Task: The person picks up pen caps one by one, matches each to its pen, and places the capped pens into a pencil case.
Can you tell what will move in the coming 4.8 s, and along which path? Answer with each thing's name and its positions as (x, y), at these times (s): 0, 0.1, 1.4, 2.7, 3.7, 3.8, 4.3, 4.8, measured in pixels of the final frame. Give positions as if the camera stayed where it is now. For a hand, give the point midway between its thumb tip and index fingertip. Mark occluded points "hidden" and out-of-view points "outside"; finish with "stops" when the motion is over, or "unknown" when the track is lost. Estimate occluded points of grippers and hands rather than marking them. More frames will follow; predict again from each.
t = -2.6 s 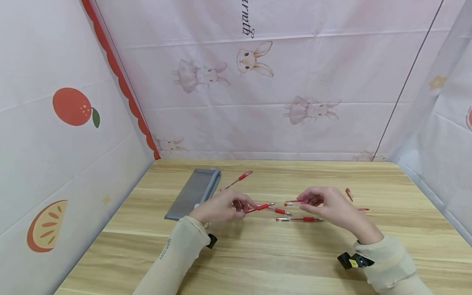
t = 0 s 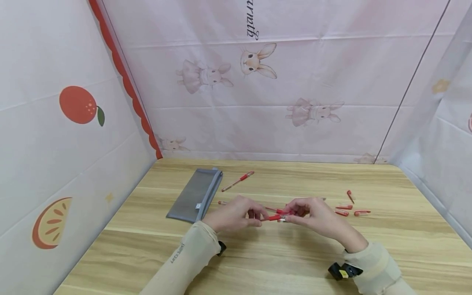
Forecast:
red gel pen: (267, 219) (267, 219) (269, 221) (257, 192) stops
clear pen cap with red clip: (287, 215) (287, 215) (287, 218) (271, 189) stops
left hand: (261, 222) (261, 221) (262, 223) (250, 194) stops
right hand: (281, 216) (281, 217) (280, 221) (297, 206) (302, 204) stops

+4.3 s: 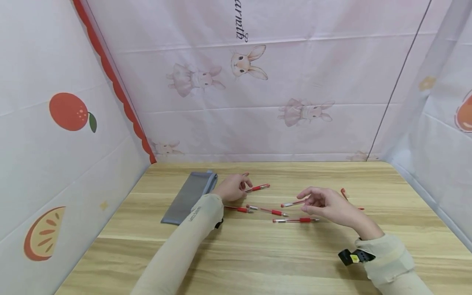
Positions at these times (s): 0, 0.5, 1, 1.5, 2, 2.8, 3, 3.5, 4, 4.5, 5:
red gel pen: (235, 208) (235, 208) (235, 208) (235, 208) (236, 210) (235, 211) (235, 212) (236, 214) (236, 217) stops
left hand: (246, 192) (247, 194) (237, 201) (233, 207) (232, 209) (230, 211) (229, 212) (230, 213) (231, 216) (229, 218) (228, 218)
right hand: (297, 204) (298, 204) (304, 199) (321, 192) (338, 192) (347, 190) (345, 190) (341, 189) (342, 193) (346, 195) (342, 197)

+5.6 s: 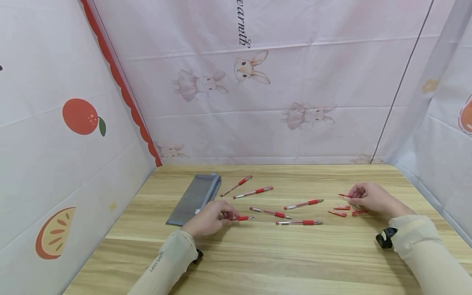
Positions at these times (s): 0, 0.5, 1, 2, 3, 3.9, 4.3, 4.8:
red gel pen: (236, 219) (237, 217) (239, 215) (248, 215) (258, 223) (261, 227) stops
clear pen cap with red clip: (347, 196) (343, 193) (324, 198) (301, 210) (287, 219) (283, 224) stops
left hand: (231, 220) (233, 218) (236, 216) (246, 216) (253, 224) (254, 228) stops
right hand: (344, 200) (340, 197) (322, 201) (298, 214) (284, 222) (280, 228) stops

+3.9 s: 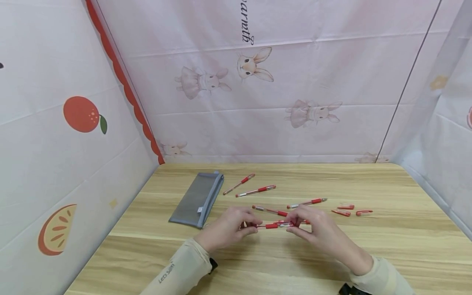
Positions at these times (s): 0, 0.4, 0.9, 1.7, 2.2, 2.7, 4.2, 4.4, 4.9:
red gel pen: (263, 226) (264, 226) (265, 226) (267, 228) (269, 226) (275, 217) (283, 190) (287, 191) (289, 190)
clear pen cap with red clip: (285, 224) (285, 224) (285, 224) (287, 226) (289, 223) (294, 216) (297, 186) (302, 187) (303, 187)
left hand: (257, 227) (258, 228) (258, 228) (262, 229) (261, 228) (262, 219) (274, 192) (278, 193) (274, 191)
right hand: (283, 227) (282, 228) (281, 228) (283, 230) (284, 227) (291, 217) (326, 214) stops

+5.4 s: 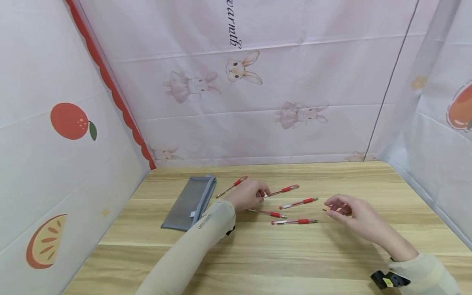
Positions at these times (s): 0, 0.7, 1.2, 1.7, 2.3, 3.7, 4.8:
red gel pen: (267, 213) (267, 213) (267, 213) (267, 214) (264, 211) (252, 207) (244, 205)
left hand: (263, 198) (258, 211) (258, 213) (256, 214) (253, 212) (241, 211) (233, 209)
right hand: (322, 209) (334, 204) (344, 203) (351, 205) (342, 203) (335, 206) (329, 203)

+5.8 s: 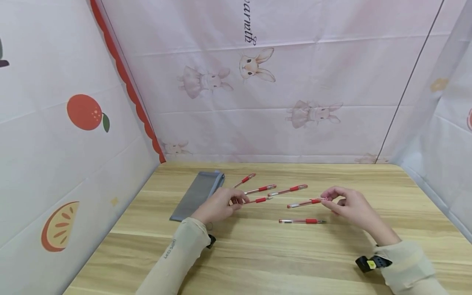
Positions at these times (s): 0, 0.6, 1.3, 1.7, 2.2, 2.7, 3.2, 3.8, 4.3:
red gel pen: (253, 202) (257, 203) (262, 205) (266, 209) (270, 213) (271, 215) (272, 216) (272, 215) (268, 213)
clear pen cap with red clip: (323, 200) (312, 202) (300, 205) (295, 208) (291, 213) (291, 214) (292, 216) (291, 215) (287, 212)
left hand: (242, 205) (245, 206) (250, 208) (254, 211) (257, 213) (262, 216) (264, 217) (264, 217) (259, 214)
right hand: (317, 200) (310, 202) (301, 207) (295, 209) (290, 213) (289, 216) (289, 218) (289, 216) (292, 213)

